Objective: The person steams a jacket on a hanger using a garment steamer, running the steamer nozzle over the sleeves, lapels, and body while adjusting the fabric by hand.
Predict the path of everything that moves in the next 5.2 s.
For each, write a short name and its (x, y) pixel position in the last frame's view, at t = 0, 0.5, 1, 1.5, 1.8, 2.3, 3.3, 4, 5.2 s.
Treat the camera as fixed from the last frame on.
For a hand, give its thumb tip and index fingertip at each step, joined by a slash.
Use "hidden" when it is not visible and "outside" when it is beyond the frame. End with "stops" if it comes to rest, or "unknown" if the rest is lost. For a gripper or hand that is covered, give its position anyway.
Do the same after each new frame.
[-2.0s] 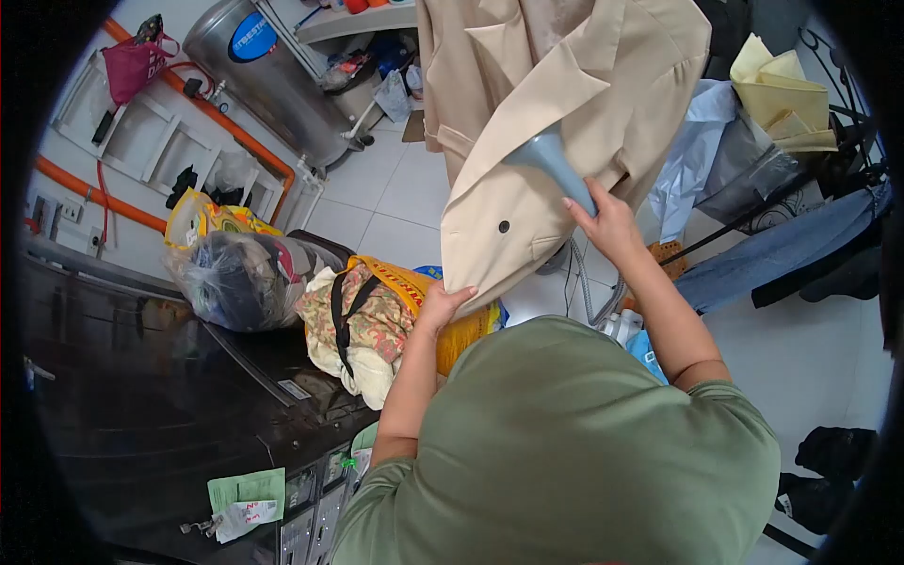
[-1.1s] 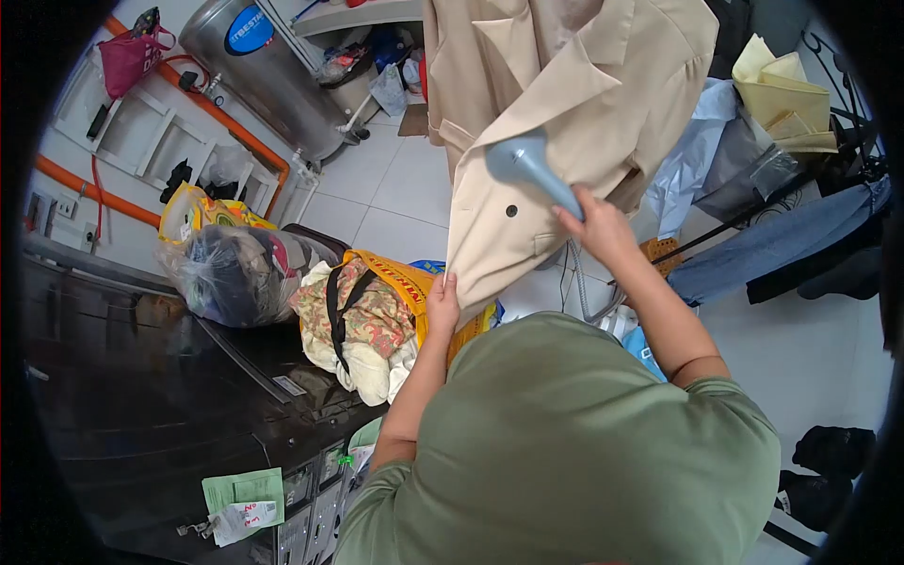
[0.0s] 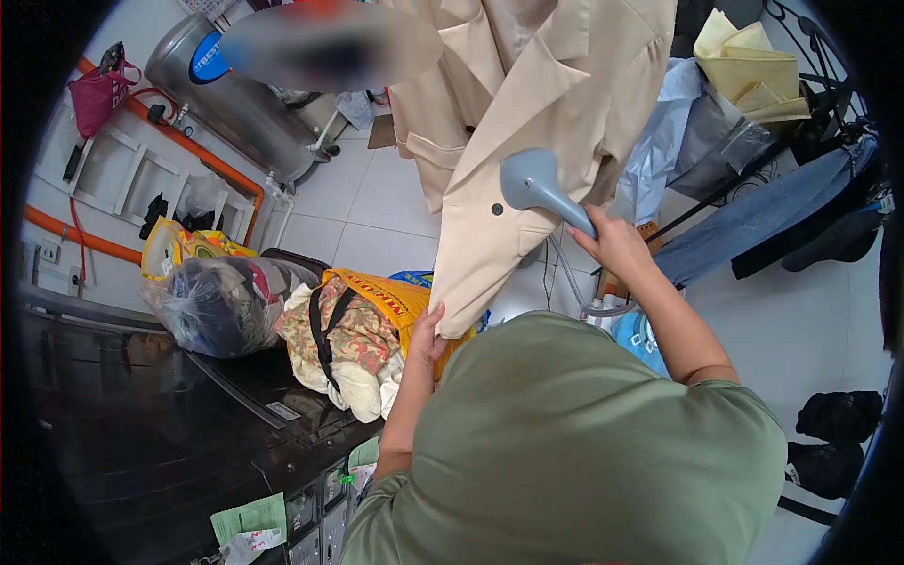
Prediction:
beige blazer jacket: (530, 99) (531, 98) (533, 105) (511, 126) (504, 146) (519, 159) (528, 174) (516, 156) (539, 161)
gray-blue garment steamer nozzle: (542, 188) (582, 163) (587, 161) (545, 169) (537, 180) (511, 255) (502, 280) (581, 171) (591, 227)
left hand: (441, 303)/(448, 292) (448, 274)/(458, 268) (489, 295)/(484, 285) (483, 331)/(446, 307) (479, 352)/(471, 329) (465, 345)/(459, 331) (458, 352)/(470, 340) (474, 323)/(473, 304) (517, 330)/(490, 310)
right hand: (576, 226)/(591, 212) (603, 208)/(623, 202) (611, 209)/(626, 196) (569, 215)/(590, 206) (557, 223)/(580, 213) (545, 294)/(564, 277) (537, 312)/(553, 296) (602, 225)/(618, 207) (612, 277)/(630, 267)

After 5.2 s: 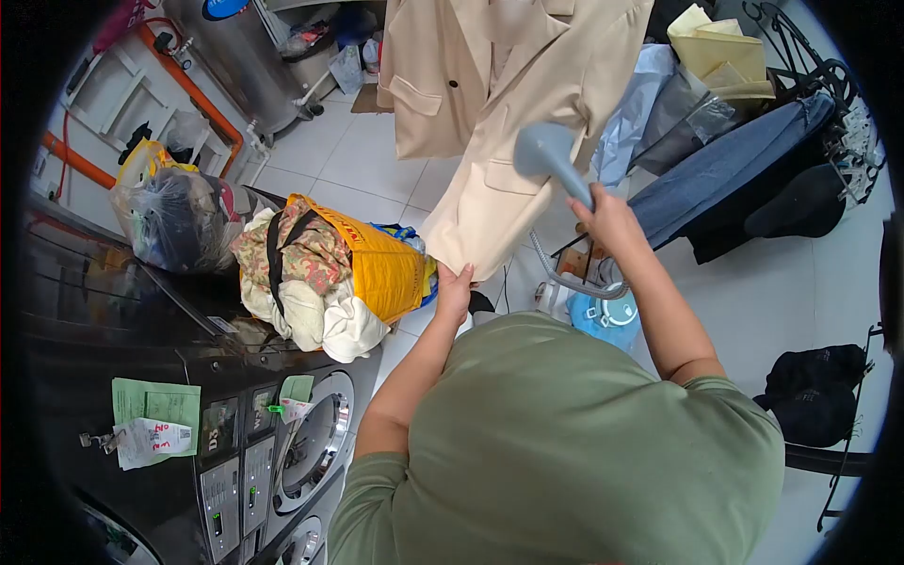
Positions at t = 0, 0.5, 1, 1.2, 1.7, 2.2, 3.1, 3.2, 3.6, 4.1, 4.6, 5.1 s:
beige blazer jacket: (511, 93) (511, 96) (507, 96) (511, 68) (523, 23) (520, 34) (504, 34) (504, 33) (508, 37) stops
gray-blue garment steamer nozzle: (554, 158) (553, 172) (536, 190) (552, 191) (562, 192) (530, 167) (493, 95) (497, 91) (505, 94) (499, 110) (490, 139) (489, 134)
left hand: (471, 265)/(447, 243) (474, 267)/(451, 245) (481, 276)/(467, 258) (467, 244)/(468, 241) (547, 64)/(525, 36) (461, 50)/(459, 52) (402, 10)/(401, 18) (404, 9)/(403, 17) (414, 18)/(412, 28) unknown
right hand: (571, 205)/(590, 203) (568, 218)/(590, 217) (553, 232)/(575, 228) (566, 238)/(582, 235) (563, 237)/(575, 232) (523, 206)/(537, 201) (484, 137)/(494, 134) (487, 130)/(495, 130) (485, 125)/(483, 131) (483, 144)/(475, 149) (478, 167)/(465, 174) (477, 161)/(464, 169)

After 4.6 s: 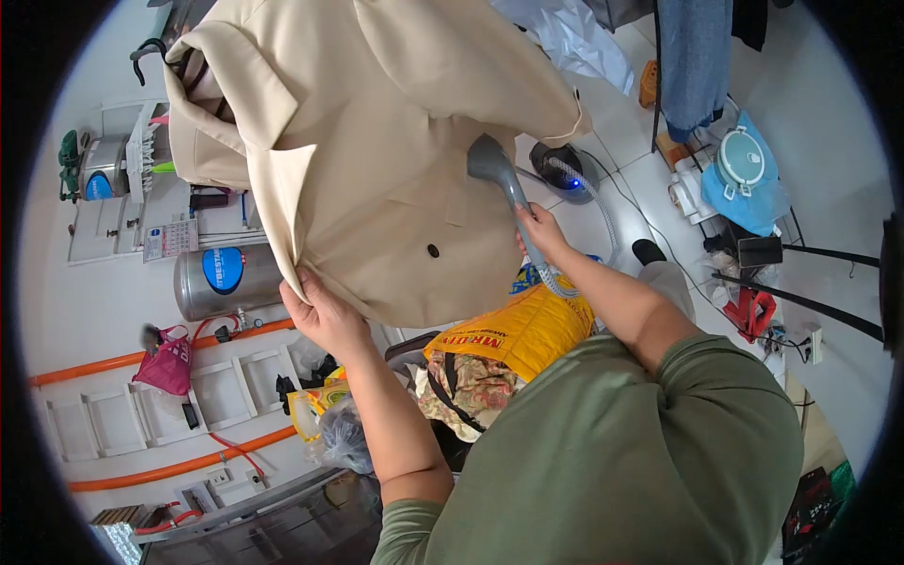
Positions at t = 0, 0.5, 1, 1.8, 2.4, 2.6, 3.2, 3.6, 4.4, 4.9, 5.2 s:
beige blazer jacket: (374, 145) (371, 148) (371, 154) (391, 146) (412, 150) (418, 158) (465, 195) (507, 253) (518, 261) stops
gray-blue garment steamer nozzle: (496, 169) (490, 170) (496, 170) (523, 208) (526, 238) (524, 250) (522, 255) (524, 275) (530, 202) (524, 240) (530, 203)
left hand: (300, 273)/(303, 260) (293, 277)/(297, 262) (290, 278)/(300, 269) (399, 276)/(392, 268) (452, 284)/(451, 280) (472, 288)/(462, 289) (487, 313)/(484, 315) (504, 340)/(498, 339) (511, 359)/(508, 356) stops
right hand: (515, 205)/(514, 217) (509, 204)/(509, 217) (518, 204)/(518, 217) (548, 238)/(547, 243) (555, 266)/(553, 264) (557, 275)/(554, 269) (566, 275)/(557, 264) (564, 287)/(556, 272) (558, 228)/(552, 223) (560, 253)/(553, 242) (560, 229)/(553, 222)

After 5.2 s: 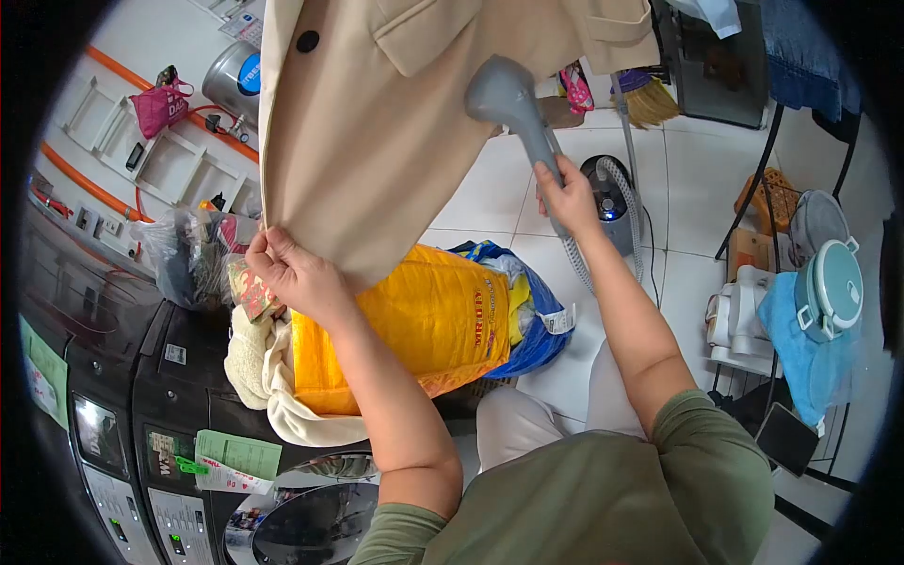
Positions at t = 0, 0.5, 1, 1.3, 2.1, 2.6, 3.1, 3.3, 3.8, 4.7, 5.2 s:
beige blazer jacket: (403, 92) (399, 90) (445, 68) (461, 83) (424, 110) (419, 119) (420, 124) (423, 120) (436, 112) (421, 120) (423, 121)
gray-blue garment steamer nozzle: (514, 106) (488, 63) (434, 150) (410, 114) (457, 202) (459, 220) (451, 235) (454, 232) (492, 180) (475, 191) (460, 207)
left hand: (269, 229)/(278, 230) (275, 224)/(282, 225) (311, 207)/(319, 211) (317, 206)/(330, 215) (315, 217)/(328, 219) (309, 215)/(321, 217) (314, 212)/(327, 211) (315, 212)/(325, 212) (360, 215)/(349, 207) (324, 242)/(340, 249) (321, 245)/(342, 248)
right hand: (532, 170)/(532, 167) (519, 128)/(521, 129) (495, 205)/(500, 176) (473, 179)/(485, 150) (502, 269)/(508, 246) (500, 285)/(506, 261) (496, 293)/(501, 269) (497, 290)/(503, 267) (522, 246)/(527, 232) (511, 263)/(517, 242) (500, 276)/(505, 253)

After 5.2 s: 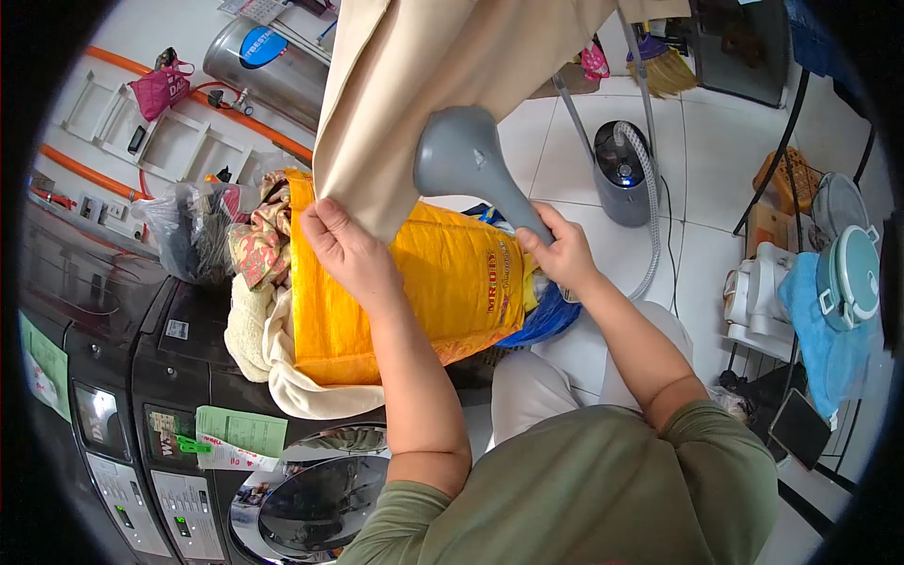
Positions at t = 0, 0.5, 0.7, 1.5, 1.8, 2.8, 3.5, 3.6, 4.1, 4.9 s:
beige blazer jacket: (431, 68) (433, 67) (430, 65) (411, 73) (408, 74) (411, 75) (412, 65) (412, 66) (419, 66) (518, 31)
gray-blue garment steamer nozzle: (472, 162) (467, 175) (481, 155) (510, 105) (533, 84) (527, 82) (462, 151) (458, 155) (473, 140) (592, 53)
left hand: (320, 202)/(343, 205) (321, 200)/(344, 205) (315, 205)/(339, 210) (276, 223)/(301, 220) (270, 225)/(298, 223) (281, 218)/(309, 223) (295, 218)/(313, 209) (298, 215)/(320, 210) (303, 213)/(328, 218) (466, 193)/(463, 189)
right hand: (515, 236)/(520, 212) (515, 241)/(520, 215) (522, 226)/(528, 204) (550, 169)/(547, 160) (560, 149)/(558, 145) (560, 151)/(560, 145) (512, 222)/(517, 199) (513, 225)/(518, 200) (518, 215)/(523, 198) (634, 136)/(640, 126)

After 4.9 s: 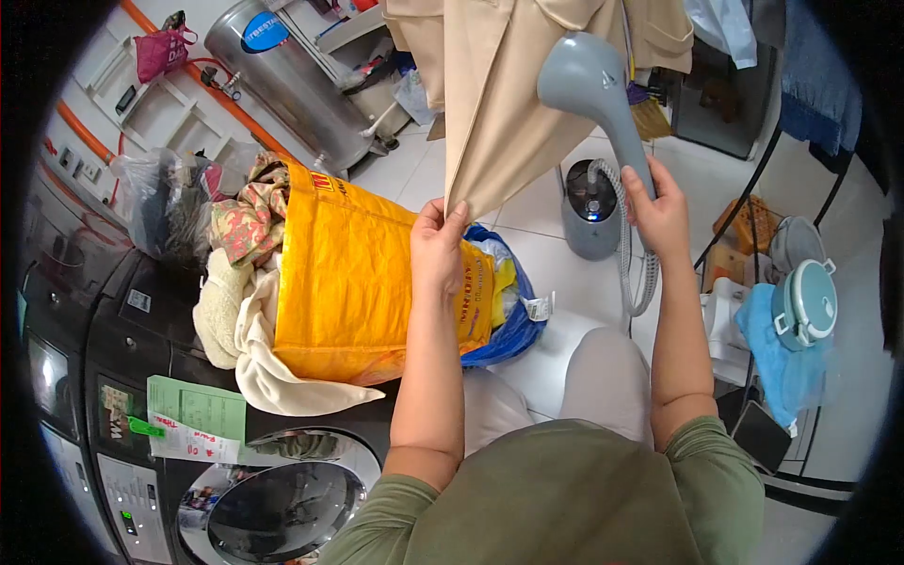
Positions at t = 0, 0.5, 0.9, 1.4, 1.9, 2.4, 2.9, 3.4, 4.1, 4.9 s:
beige blazer jacket: (516, 64) (534, 66) (524, 64) (531, 59) outside outside outside outside outside outside
gray-blue garment steamer nozzle: (596, 93) (509, 153) (498, 143) (496, 130) (684, 7) hidden hidden hidden hidden hidden
left hand: (461, 202)/(458, 198) (466, 216)/(461, 216) (459, 218)/(455, 217) (457, 219)/(454, 216) (450, 175)/(446, 173) outside outside outside outside outside
right hand: (622, 169)/(626, 162) (551, 220)/(565, 199) (536, 216)/(553, 194) (544, 193)/(559, 173) (706, 73)/(688, 77) unknown

